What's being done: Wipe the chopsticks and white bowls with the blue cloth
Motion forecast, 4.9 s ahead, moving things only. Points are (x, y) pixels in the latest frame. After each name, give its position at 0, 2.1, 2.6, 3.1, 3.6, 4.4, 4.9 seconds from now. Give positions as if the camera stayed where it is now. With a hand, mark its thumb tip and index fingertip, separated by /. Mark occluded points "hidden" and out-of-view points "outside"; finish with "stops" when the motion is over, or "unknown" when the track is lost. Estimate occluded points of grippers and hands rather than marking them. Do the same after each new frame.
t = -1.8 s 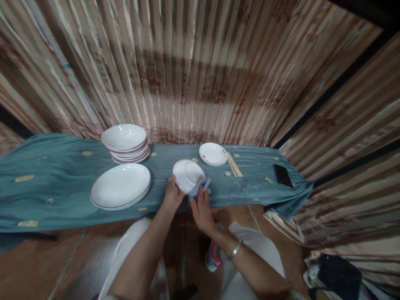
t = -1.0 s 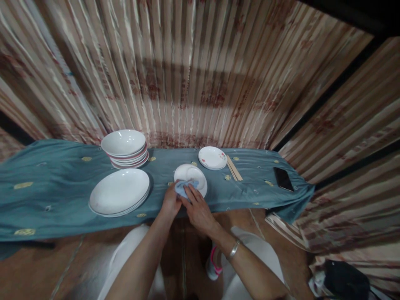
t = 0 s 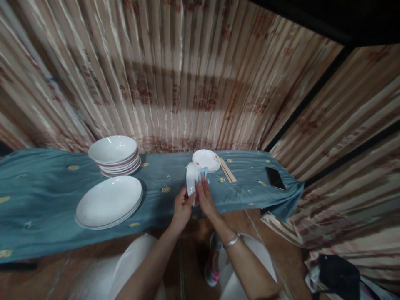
blue cloth: (202, 174) (209, 186) (205, 177) (194, 174) (173, 183) (190, 200) (201, 182)
shallow white dish: (193, 181) (189, 189) stops
right hand: (199, 184)/(200, 174) (206, 186)/(210, 189) (200, 182)/(205, 173) (192, 183)/(192, 173) (175, 186)/(170, 179) (197, 201)/(190, 204) (203, 185)/(199, 185)

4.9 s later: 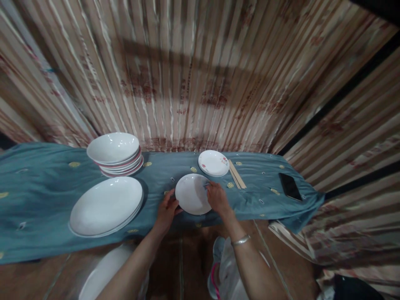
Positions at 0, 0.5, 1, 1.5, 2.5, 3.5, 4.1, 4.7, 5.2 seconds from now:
blue cloth: (207, 186) (191, 177) (177, 190) (186, 210) hidden (195, 173) (179, 191) (188, 207) (205, 192)
right hand: (209, 190)/(204, 189) (194, 184)/(190, 175) (181, 195)/(173, 190) (189, 213)/(183, 212) unknown

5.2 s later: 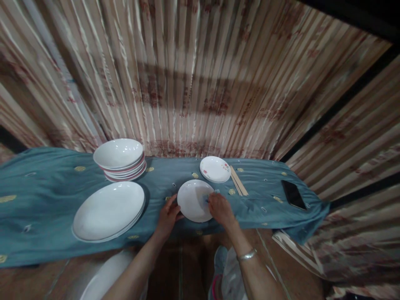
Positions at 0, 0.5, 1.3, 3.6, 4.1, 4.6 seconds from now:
blue cloth: (207, 198) (194, 186) (186, 214) hidden (221, 191) (207, 203)
shallow white dish: (196, 201) (197, 201) (198, 200) (216, 167) stops
left hand: (183, 205)/(179, 195) (182, 206)/(179, 195) (181, 204)/(178, 195) (209, 174)/(202, 170) (208, 182)/(201, 176) (187, 205)/(182, 192)
right hand: (211, 202)/(208, 203) (197, 196)/(192, 188) (192, 223)/(185, 219) unknown

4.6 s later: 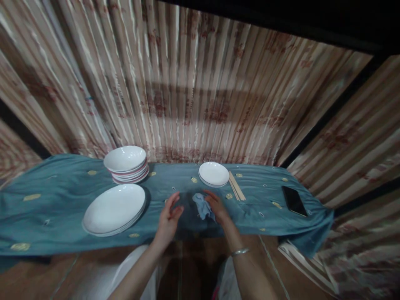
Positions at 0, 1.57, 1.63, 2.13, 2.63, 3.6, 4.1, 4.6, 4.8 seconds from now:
blue cloth: (202, 206) (142, 219) (141, 222) (133, 237) (135, 234) (153, 237) (169, 228) (200, 216) (209, 212)
shallow white dish: (114, 208) (112, 209) (111, 209) (111, 210) (112, 210) (117, 213) (122, 209) (176, 196) (183, 199)
left hand: (182, 206)/(178, 194) (100, 223)/(92, 215) (99, 223)/(94, 215) (99, 226)/(96, 213) (95, 225)/(82, 215) (102, 226)/(82, 212) (111, 225)/(81, 204) (162, 202)/(152, 186) (171, 204)/(164, 188)
right hand: (204, 198)/(201, 191) (141, 206)/(135, 201) (139, 209)/(134, 204) (132, 223)/(130, 204) (133, 219)/(130, 204) (152, 222)/(150, 209) (168, 213)/(161, 207) unknown

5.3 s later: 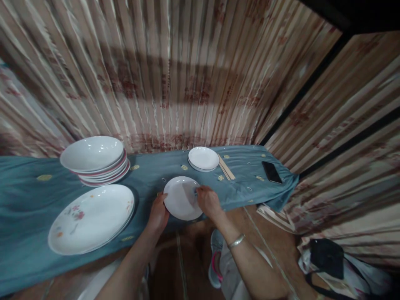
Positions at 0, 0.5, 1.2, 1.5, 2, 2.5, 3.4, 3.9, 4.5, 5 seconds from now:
blue cloth: (196, 193) (186, 182) (174, 208) (181, 215) (198, 201) (194, 182) (168, 188) (179, 213) (199, 200) (187, 185)
left hand: (169, 194)/(170, 191) (168, 190)/(172, 188) (163, 189)/(174, 190) (165, 190)/(174, 190) (167, 190)/(171, 189) (171, 192)/(169, 185) (167, 192)/(173, 186) (166, 188)/(173, 184) (172, 192)/(171, 184) (171, 194)/(170, 186)
right hand: (197, 193)/(193, 195) (187, 188)/(183, 181) (172, 204)/(165, 201) (183, 215)/(175, 214) (202, 202)/(195, 203) (199, 185)/(194, 182) (174, 194)/(167, 188) (180, 212)/(176, 213) (201, 200)/(196, 202) (191, 191)/(184, 186)

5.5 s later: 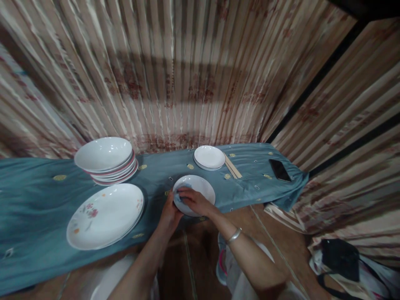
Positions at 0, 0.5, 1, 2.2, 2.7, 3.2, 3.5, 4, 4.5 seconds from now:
blue cloth: (179, 198) (199, 210) (207, 199) (186, 191) (194, 178) (210, 186) (204, 207) (186, 207) (198, 194)
right hand: (184, 200)/(175, 199) (200, 211)/(194, 212) (208, 196)/(205, 197) (185, 200)/(178, 192) (189, 191)/(186, 180) (208, 197)/(200, 194) (210, 208)/(199, 208) (194, 208)/(181, 205) (203, 199)/(195, 192)

